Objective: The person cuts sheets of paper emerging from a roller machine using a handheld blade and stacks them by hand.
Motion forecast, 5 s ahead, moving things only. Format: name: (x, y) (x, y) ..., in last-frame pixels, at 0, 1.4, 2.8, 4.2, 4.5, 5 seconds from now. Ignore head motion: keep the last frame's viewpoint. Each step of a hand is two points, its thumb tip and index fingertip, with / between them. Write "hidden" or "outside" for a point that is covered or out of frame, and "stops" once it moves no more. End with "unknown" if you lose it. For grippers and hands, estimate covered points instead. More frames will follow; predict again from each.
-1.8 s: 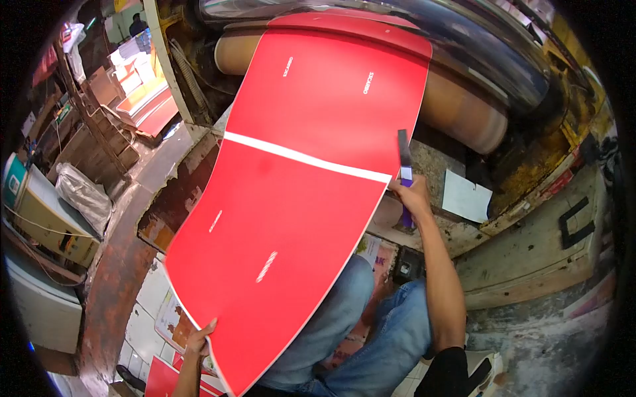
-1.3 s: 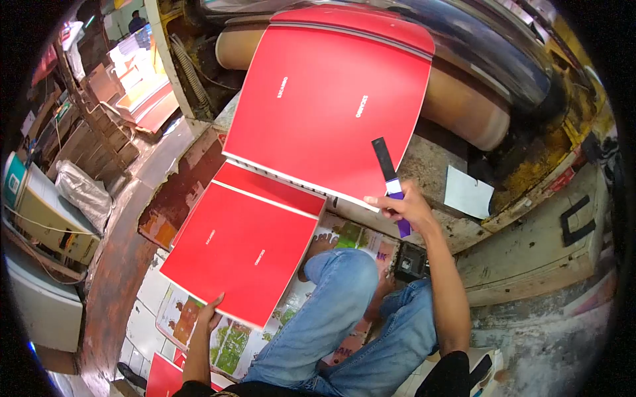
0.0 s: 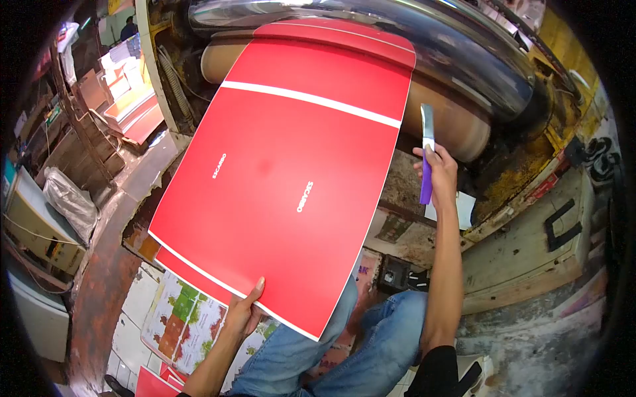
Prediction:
purple-handled blade: (428, 152) (411, 167) (410, 173) (364, 179) (382, 171) (348, 211)
red printed sheet: (273, 198) (231, 244) (197, 272) (197, 272) (197, 272) hidden
red printed sheet: (320, 71) (311, 121) (280, 190) (243, 250) (216, 285) (229, 248)
red printed sheet: hidden hidden (322, 71) (310, 110) (307, 115) (299, 138)
left hand: (258, 281)/(262, 273) (237, 296)/(197, 282) (256, 260)/(260, 253) (210, 319)/(212, 311) (179, 340)/(176, 328) (213, 293)/(210, 292)
right hand: (429, 145)/(424, 143) (400, 163)/(393, 165) (414, 161)/(410, 160) (378, 184)/(363, 173) (387, 180)/(375, 168) (352, 215)/(344, 208)

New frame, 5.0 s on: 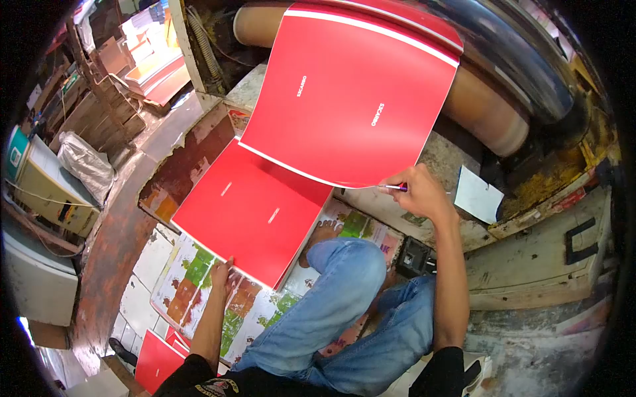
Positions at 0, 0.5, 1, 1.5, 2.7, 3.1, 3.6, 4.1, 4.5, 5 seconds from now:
purple-handled blade: (390, 187) (360, 252) (454, 141) (439, 154) (389, 173) (387, 186) (373, 202) (409, 217) (451, 155) (447, 160)
red printed sheet: (252, 213) (228, 229) (228, 229) (228, 229) (228, 229) hidden hidden hidden hidden hidden
red printed sheet: (344, 104) (326, 133) (309, 162) (295, 191) (235, 243) (252, 214) (245, 221) stops
red printed sheet: hidden (380, 35) (380, 35) (380, 35) (338, 92) (323, 107) (324, 133) (307, 167) (296, 189) (284, 218)
left hand: (232, 259)/(229, 258) (276, 252)/(274, 219) (288, 254)/(293, 245) (264, 283)/(267, 272) (212, 305)/(212, 298) (235, 255)/(225, 263) (287, 282)/(252, 250) (281, 248)/(280, 238) (259, 282)/(259, 268) (239, 305)/(239, 291)
right hand: (393, 191)/(385, 183) (374, 250)/(378, 246) (447, 136)/(440, 130) (441, 146)/(436, 142) (398, 176)/(390, 166) (391, 190)/(389, 185) (380, 216)/(375, 203) (397, 233)/(384, 213) (458, 144)/(451, 138) (442, 164)/(445, 154)

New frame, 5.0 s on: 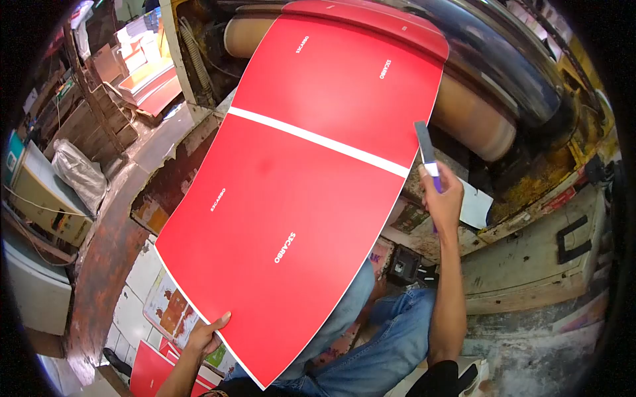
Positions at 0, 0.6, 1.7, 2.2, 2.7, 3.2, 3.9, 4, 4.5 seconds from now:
purple-handled blade: (431, 169) (381, 184) (377, 254) (441, 145) (434, 156) (399, 175) (366, 206) (351, 216) (443, 291)
red printed sheet: (270, 230) (231, 263) (232, 248) hidden hidden hidden hidden hidden hidden
red printed sheet: (338, 84) (329, 100) (323, 161) (313, 188) (300, 218) (256, 249) (256, 227) (267, 238) (386, 283)
red printed sheet: hidden hidden (391, 63) (391, 63) (391, 63) (348, 92) (375, 138) (384, 149) (338, 157)
left hand: (227, 315)/(228, 301) (197, 325)/(196, 315) (285, 252)/(290, 239) (285, 282)/(283, 268) (259, 310)/(260, 297) (214, 329)/(210, 310) (241, 267)/(237, 266) (247, 266)/(225, 259) (290, 235)/(295, 225)
right hand: (426, 172)/(429, 162) (394, 192)/(385, 180) (389, 278)/(378, 273) (443, 136)/(439, 130) (431, 160)/(434, 155) (413, 182)/(400, 167) (387, 216)/(381, 206) (380, 228)/(377, 222) (415, 325)/(405, 305)

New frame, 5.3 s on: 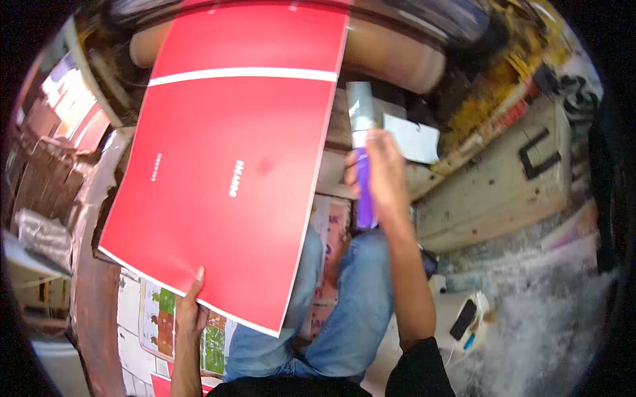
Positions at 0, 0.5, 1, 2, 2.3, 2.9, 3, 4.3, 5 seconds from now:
purple-handled blade: (362, 149) (344, 130) (342, 125) (312, 195) (332, 216) (356, 103) (357, 107) (340, 128) (342, 201)
red printed sheet: (219, 189) (218, 210) (191, 259) (148, 241) (148, 241) (148, 241) (148, 241) hidden hidden
red printed sheet: (253, 40) (253, 40) (233, 57) (184, 106) (207, 128) (218, 163) (220, 169) (187, 218) (160, 242)
red printed sheet: hidden hidden hidden (216, 0) (216, 0) (216, 0) (216, 0) (192, 93) (208, 108)
left hand: (200, 275)/(197, 264) (200, 301)/(199, 287) (176, 341)/(172, 327) (240, 253)/(246, 204) (258, 220)/(260, 209) (239, 275)/(236, 259) (234, 281)/(233, 264) (240, 281)/(199, 263) (230, 177)/(245, 164)
right hand: (371, 134)/(361, 136) (345, 118)/(339, 128) (320, 131)/(330, 140) (303, 218)/(311, 221) (345, 226)/(328, 214) (359, 95)/(354, 95) (359, 100)/(353, 100) (320, 142)/(333, 154) (337, 223)/(327, 213)

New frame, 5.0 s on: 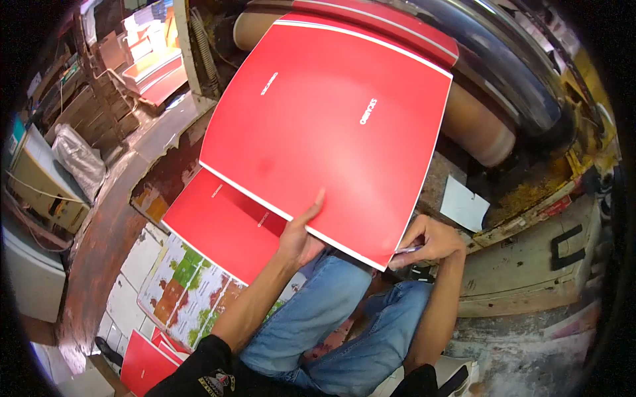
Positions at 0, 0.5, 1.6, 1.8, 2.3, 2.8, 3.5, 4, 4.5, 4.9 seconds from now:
purple-handled blade: (405, 250) (445, 198) (412, 127) (417, 127) (386, 149) (366, 172) (370, 198) (434, 128) (410, 132) (413, 131)
red printed sheet: (323, 129) (306, 158) (294, 175) (265, 202) (240, 200) (238, 205) stops
red printed sheet: hidden (362, 50) (362, 45) (358, 48) (342, 71) (333, 82) (310, 130) (298, 158) (282, 189) (260, 215)
red printed sheet: hidden hidden hidden hidden hidden hidden (390, 9) (390, 9) (388, 29) (390, 38)
left hand: (316, 196)/(328, 187) (295, 242)/(295, 233) (262, 278)/(263, 265) (226, 292)/(229, 281) (232, 248)/(230, 248) (280, 276)/(245, 245) (295, 209)/(293, 204) (268, 253)/(265, 242) (247, 291)/(243, 272) (212, 304)/(207, 282)
right hand: (396, 267)/(389, 256) (448, 186)/(439, 191) (428, 129)/(420, 107) (423, 131)/(413, 119) (397, 155)/(397, 150) (377, 174)/(375, 166) (386, 197)/(366, 185) (434, 124)/(429, 125) (426, 136)/(414, 116) (422, 136)/(410, 122)

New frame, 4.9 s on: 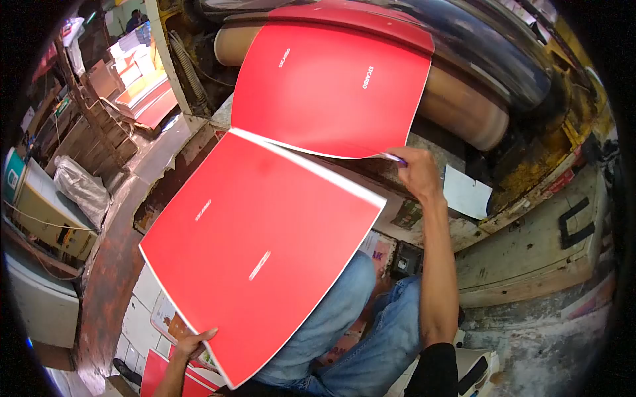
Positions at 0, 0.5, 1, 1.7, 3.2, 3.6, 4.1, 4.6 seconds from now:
purple-handled blade: (392, 157) (370, 187) (357, 200) (369, 183) (391, 142) (369, 155) (355, 177) (347, 204)
red printed sheet: (250, 250) (234, 241) (238, 231) (238, 231) (238, 231) (238, 231) hidden hidden
red printed sheet: (328, 89) (300, 110) (301, 129) (284, 177) (247, 243) (239, 222) (242, 221) (208, 216)
red printed sheet: hidden hidden (324, 52) (324, 52) (332, 53) (325, 67) (326, 66) (300, 109)
left hand: (215, 331)/(210, 311) (228, 294)/(225, 289) (277, 292)/(234, 269) (273, 258)/(273, 248) (202, 322)/(192, 303) (232, 274)/(228, 269) (241, 273)/(220, 254) (290, 207)/(294, 202)
right hand: (402, 161)/(387, 148) (386, 192)/(371, 182) (374, 201)/(358, 191) (379, 189)/(371, 184) (402, 148)/(382, 129) (389, 159)/(373, 148) (374, 174)/(359, 167) (359, 214)/(342, 205)

